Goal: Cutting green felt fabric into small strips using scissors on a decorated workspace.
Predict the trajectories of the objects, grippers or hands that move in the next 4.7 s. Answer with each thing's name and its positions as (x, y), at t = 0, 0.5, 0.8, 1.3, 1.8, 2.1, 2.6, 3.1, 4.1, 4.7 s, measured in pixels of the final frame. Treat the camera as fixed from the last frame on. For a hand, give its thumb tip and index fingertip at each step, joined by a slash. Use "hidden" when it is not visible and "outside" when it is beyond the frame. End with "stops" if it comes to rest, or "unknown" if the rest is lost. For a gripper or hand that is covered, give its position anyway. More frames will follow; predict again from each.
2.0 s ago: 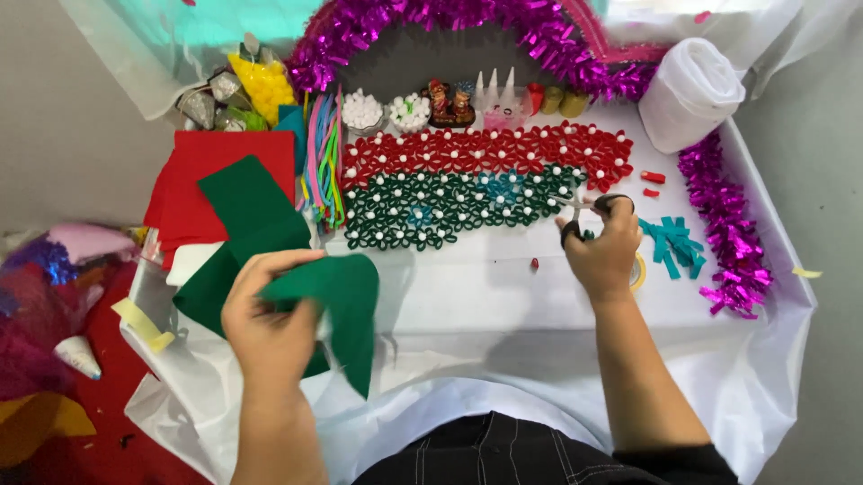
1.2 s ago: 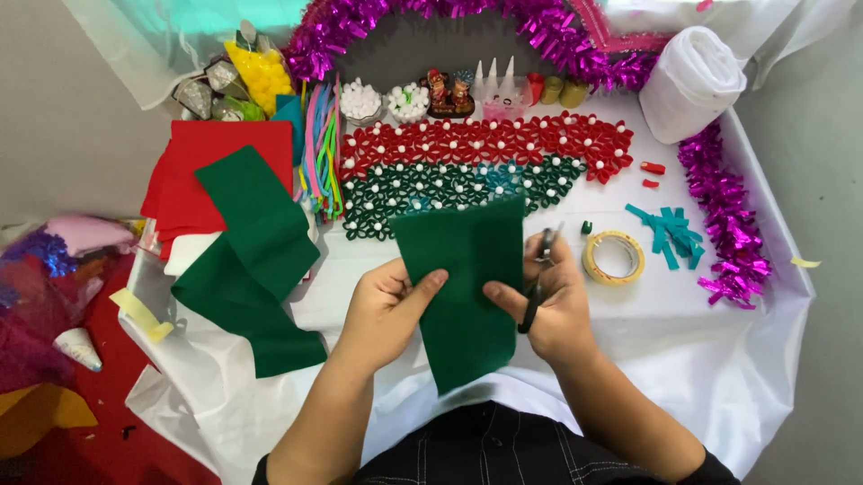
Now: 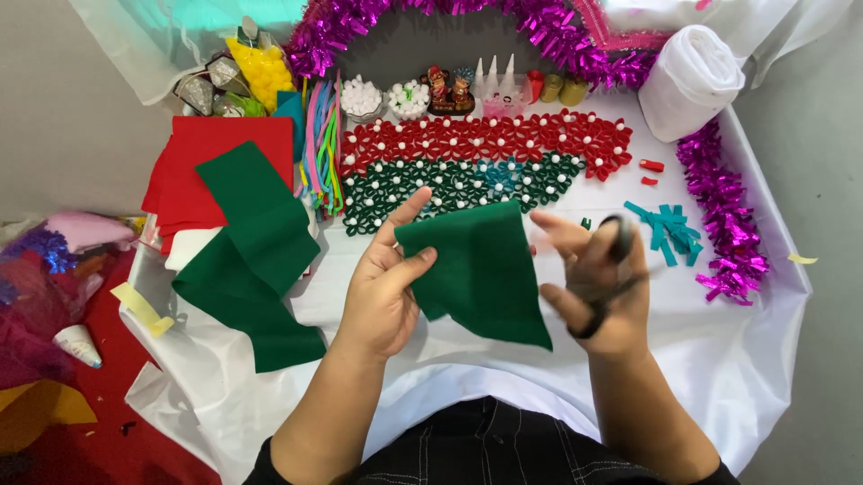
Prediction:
black-handled scissors: (614, 279) (631, 232) (642, 237) (643, 247) (662, 240) (676, 243) (685, 250) (677, 261) (703, 274) (613, 275)
green felt piece: (479, 272) (525, 234) (533, 230) (523, 256) (534, 256) (544, 258) (534, 265) (526, 276) (533, 295) (482, 270)
left hand: (434, 253)/(423, 192) (474, 273)/(444, 214) (463, 258)/(450, 229) (477, 282)/(465, 236) (495, 306)/(472, 232) (482, 289)/(478, 248) (473, 289)/(465, 252) (446, 269)/(443, 257) (487, 279)/(483, 271) (432, 237)/(431, 236)
right hand: (542, 290)/(585, 263) (558, 232)/(604, 215) (560, 228)/(593, 207) (592, 252)/(625, 221) (590, 245)/(640, 223) (602, 247)/(651, 224) (602, 259)/(651, 230) (604, 256)/(657, 242) (628, 240)/(697, 250) (551, 293)/(609, 257)

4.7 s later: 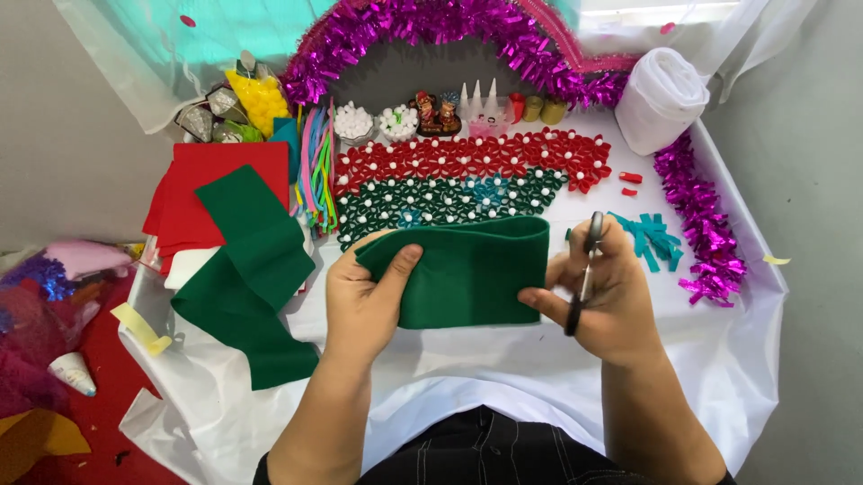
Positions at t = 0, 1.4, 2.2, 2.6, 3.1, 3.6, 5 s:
black-handled scissors: (585, 273) (518, 343) (537, 329) (544, 347) (543, 354) (551, 355) (554, 343)
green felt piece: (465, 273) (419, 232) (441, 248) (456, 271) (456, 284) (466, 287) (470, 285)
left hand: (417, 245)/(416, 244) (366, 231)/(369, 210) (383, 244)/(391, 233) (399, 256)/(398, 255) (401, 263)/(398, 256) (406, 264)/(405, 263) (412, 278)/(408, 264)
right hand: (530, 293)/(581, 257) (545, 390)/(491, 406) (563, 349)/(524, 392) (579, 373)/(491, 379) (582, 384)/(495, 369) (575, 378)/(523, 391) (593, 348)/(545, 370)

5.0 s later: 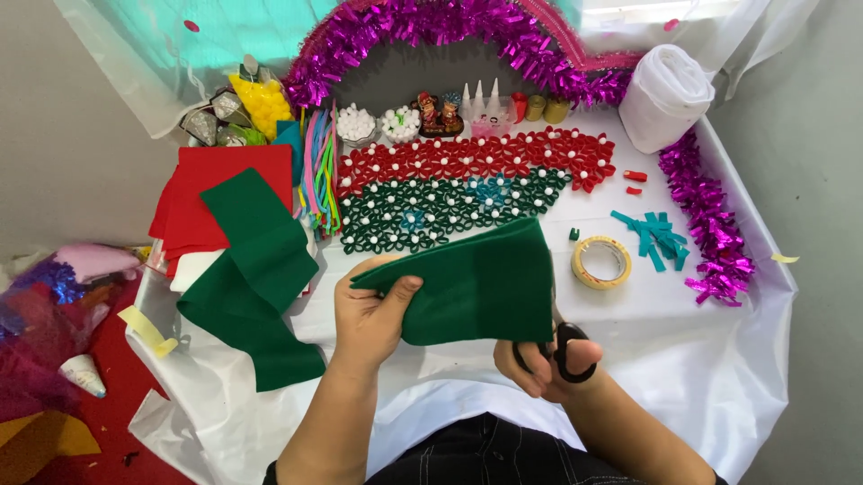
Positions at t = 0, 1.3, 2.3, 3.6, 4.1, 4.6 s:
black-handled scissors: (557, 344) (582, 277) (587, 239) (516, 256) (569, 249) (580, 243)
green felt piece: (472, 286) (451, 283) (451, 264) (465, 272) (501, 257) (513, 292)
green felt cut half: hidden hidden hidden (378, 278) (252, 267) (255, 260)
left hand: (414, 279)/(410, 266) (436, 237)/(446, 231) (436, 216)/(445, 213) (360, 249)/(356, 282) (229, 267)/(199, 274) (400, 269)/(397, 251)
right hand: (596, 349)/(547, 371) (615, 284)/(576, 241) (612, 245)/(608, 224) (504, 272)/(520, 250) (546, 258)/(570, 242) (545, 278)/(556, 237)

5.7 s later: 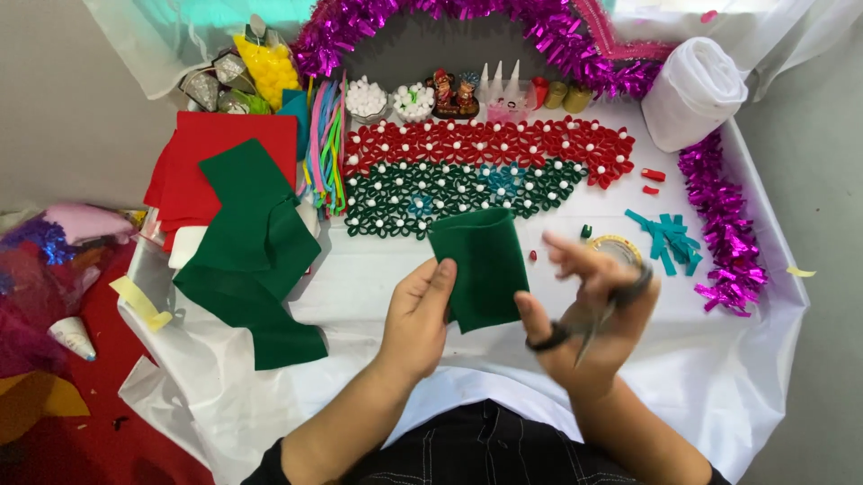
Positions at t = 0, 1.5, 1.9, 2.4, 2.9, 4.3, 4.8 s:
black-handled scissors: (593, 319) (626, 279) (632, 274) (623, 286) (616, 289) (555, 332) (551, 330)
green felt piece: (481, 267) (507, 288) (507, 269) (498, 255) (478, 240) (485, 277) (485, 278)
left hand: (448, 264)/(472, 281) (473, 279)/(472, 271) (499, 317)/(475, 243) (450, 267)/(475, 278) (466, 287)/(392, 254) (501, 294)/(478, 253) (499, 298)/(476, 250)
right hand: (518, 301)/(582, 284) (562, 275)/(613, 265) (566, 263)/(624, 255) (558, 269)/(618, 267) (550, 275)/(607, 273) (510, 367)/(501, 307) (497, 355)/(528, 341)

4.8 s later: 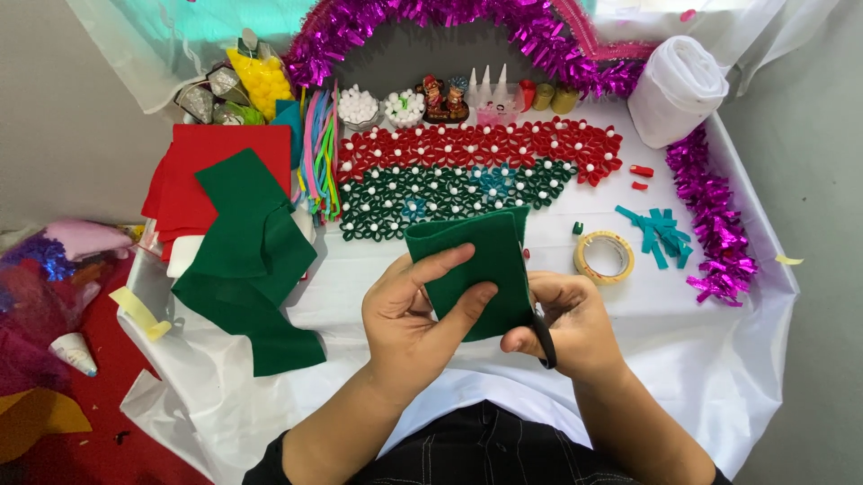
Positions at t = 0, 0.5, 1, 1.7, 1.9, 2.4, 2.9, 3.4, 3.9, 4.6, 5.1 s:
black-handled scissors: (538, 321) (540, 316) (545, 311) (531, 298) (523, 297) (532, 262) (487, 318) (637, 257) (706, 244) (567, 268) (567, 296)
green felt piece: (472, 272) (481, 278) (487, 284) (479, 292) (472, 293) (417, 272) (402, 267) (407, 268) (422, 271) (474, 283) (474, 290)
small green felt scrap: hidden hidden hidden (529, 242) (517, 242) (489, 311) hidden hidden hidden hidden hidden
left hand: (486, 291)/(462, 245) (491, 299)/(473, 253) (496, 303)/(481, 259) (491, 307)/(479, 267) (484, 308)/(471, 269) (444, 298)/(423, 256) (426, 284)/(406, 245) (417, 274)/(395, 238) (433, 279)/(409, 237) (466, 290)/(432, 233) (435, 257)/(447, 253)
right hand: (486, 346)/(517, 333) (491, 335)/(504, 313) (494, 327)/(506, 308) (507, 319)/(496, 305) (499, 319)/(506, 318) (496, 268)/(517, 259) (501, 330)/(490, 304) (639, 264)/(647, 242) (689, 256)/(722, 243) (502, 265)/(553, 250) (506, 282)/(557, 269)

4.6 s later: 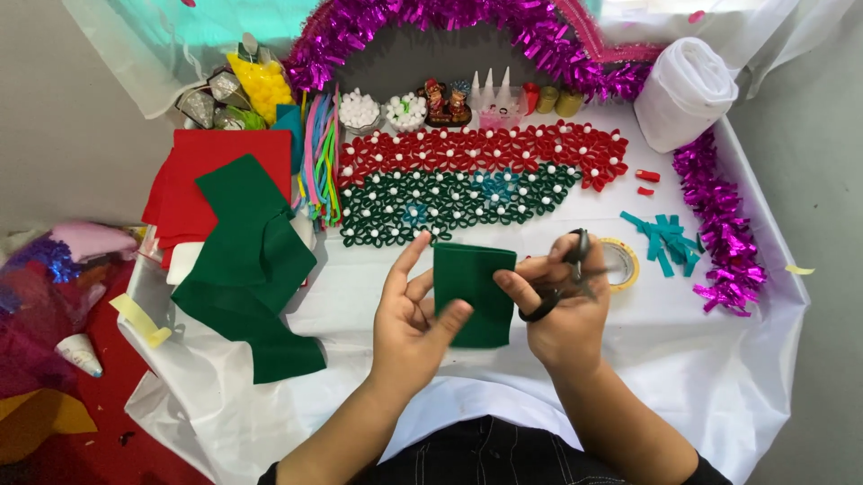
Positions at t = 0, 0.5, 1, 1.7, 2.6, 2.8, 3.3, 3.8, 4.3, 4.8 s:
black-handled scissors: (569, 279) (569, 308) (584, 293) (571, 289) (568, 316) (568, 312) (521, 363) (524, 359) stops
green felt piece: (473, 294) (473, 301) (468, 324) (477, 336) (466, 275) (432, 263) (417, 252) (433, 271) (448, 285) (453, 292)
left hand: (465, 302)/(431, 242) (434, 267)/(446, 263) (449, 280)/(453, 274) (467, 308)/(466, 298) (459, 312)/(456, 258) (459, 285)/(429, 236) (458, 283)/(414, 217) (475, 309)/(436, 239) (488, 324)/(459, 254) (493, 330)/(466, 262)
right hand: (502, 275)/(554, 260) (506, 292)/(559, 280) (511, 292)/(563, 264) (498, 312)/(545, 272) (515, 293)/(592, 270) (496, 315)/(539, 279) (517, 413)/(494, 387) (528, 399)/(508, 393) (532, 396)/(513, 398) (536, 394)/(515, 395)

